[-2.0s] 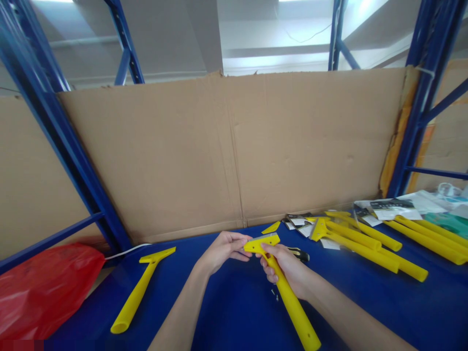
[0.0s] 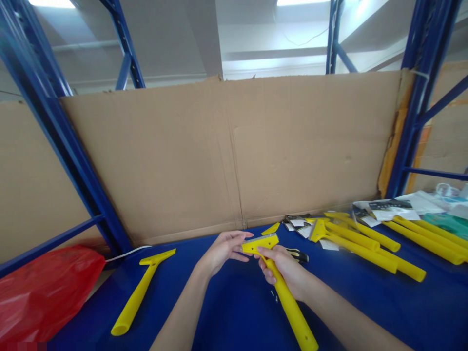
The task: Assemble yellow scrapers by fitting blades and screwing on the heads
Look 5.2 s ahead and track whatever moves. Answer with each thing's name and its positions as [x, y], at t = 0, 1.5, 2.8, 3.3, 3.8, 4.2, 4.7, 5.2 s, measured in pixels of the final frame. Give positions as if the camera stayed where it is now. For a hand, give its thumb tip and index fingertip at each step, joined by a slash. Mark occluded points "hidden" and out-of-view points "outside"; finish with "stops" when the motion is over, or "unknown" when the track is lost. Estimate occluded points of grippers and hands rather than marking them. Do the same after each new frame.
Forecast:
yellow scraper with blade: [281, 286] [284, 280] [286, 277] [283, 285] [286, 281] [295, 272] [253, 211] [238, 218]
left hand: [249, 235]/[254, 236] [253, 228]/[256, 226] [259, 251]/[254, 252] [259, 243]/[254, 242] [262, 241]/[260, 240] [260, 246]/[269, 243] [244, 238]/[246, 237] [248, 245]/[246, 242]
right hand: [257, 247]/[257, 254] [262, 241]/[262, 247] [266, 240]/[266, 246] [259, 243]/[260, 251] [262, 241]/[262, 249] [266, 239]/[265, 247] [268, 249]/[266, 256] [275, 281]/[273, 289]

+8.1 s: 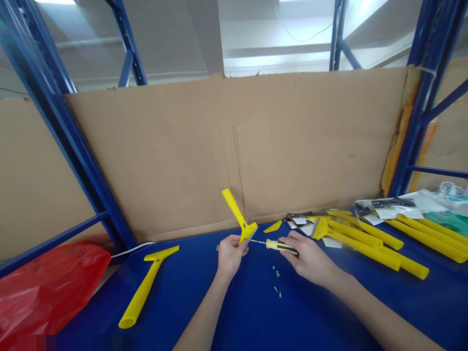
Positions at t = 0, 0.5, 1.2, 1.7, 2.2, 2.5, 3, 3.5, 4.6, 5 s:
left hand: [251, 239]/[245, 239] [251, 240]/[245, 240] [247, 240]/[247, 241] [245, 239]/[244, 240] [245, 240]/[245, 240] [245, 241]/[245, 241] [245, 242]/[245, 242] [246, 241]/[246, 242] [242, 242]/[244, 242] [242, 242]/[243, 242]
right hand: [284, 248]/[276, 245] [284, 248]/[277, 245] [283, 236]/[283, 229] [284, 236]/[282, 221] [284, 238]/[283, 221] [286, 235]/[284, 221] [285, 235]/[280, 223] [284, 235]/[284, 219] [285, 235]/[284, 222] [284, 238]/[290, 218]

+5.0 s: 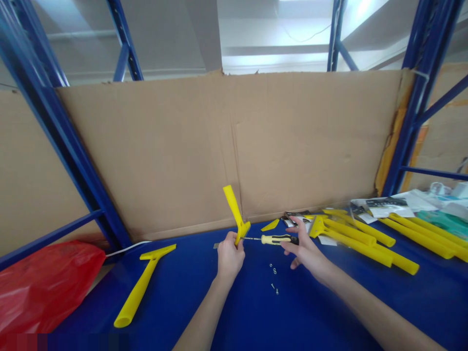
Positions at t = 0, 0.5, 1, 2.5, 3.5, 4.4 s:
yellow scraper with blade: [235, 212] [241, 211] [241, 211] [259, 225] [273, 237] [268, 252]
yellow and black screwdriver: [272, 240] [273, 238] [273, 239] [282, 240] hidden [284, 230]
left hand: [239, 241]/[241, 240] [239, 242]/[242, 241] [239, 242]/[241, 241] [236, 237]/[240, 237] [271, 263]/[272, 262] [248, 230]/[244, 230]
right hand: [281, 237]/[287, 217] [282, 234]/[281, 230] [283, 228]/[280, 230] [288, 234]/[290, 237] [277, 241]/[270, 228] [270, 256]/[259, 243]

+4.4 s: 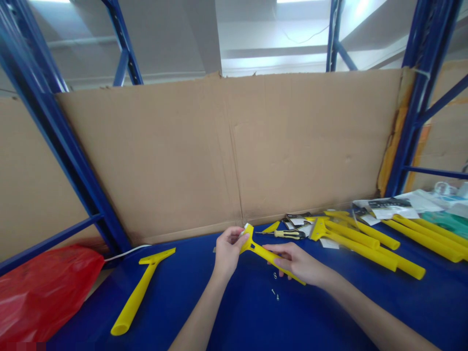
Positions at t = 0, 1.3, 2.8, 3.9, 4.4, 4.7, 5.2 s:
yellow scraper with blade: [268, 255] [278, 250] [244, 226] [247, 226] [239, 226] [235, 224] [232, 222]
yellow and black screwdriver: [284, 233] [284, 233] [284, 233] [284, 233] [282, 233] [283, 237] [284, 246]
left hand: [249, 233]/[245, 233] [244, 248]/[256, 238] [260, 253]/[259, 248] [260, 257]/[260, 251] [255, 251]/[254, 245] [252, 248]/[250, 243] [251, 244]/[248, 240]
right hand: [271, 260]/[259, 246] [282, 235]/[268, 242] [256, 244]/[253, 235] [257, 249]/[261, 246] [281, 237]/[275, 230] [288, 238]/[284, 235] [288, 247]/[281, 242]

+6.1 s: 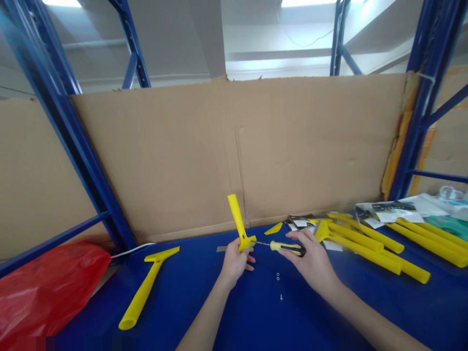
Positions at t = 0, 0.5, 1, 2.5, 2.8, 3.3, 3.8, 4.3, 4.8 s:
right hand: [282, 248]/[285, 237] [288, 238]/[292, 225] [289, 237]/[292, 223] [287, 238]/[288, 227] [286, 241]/[286, 228] [287, 240]/[289, 223] [288, 240]/[290, 223] [289, 237]/[286, 234] [289, 235]/[285, 234]

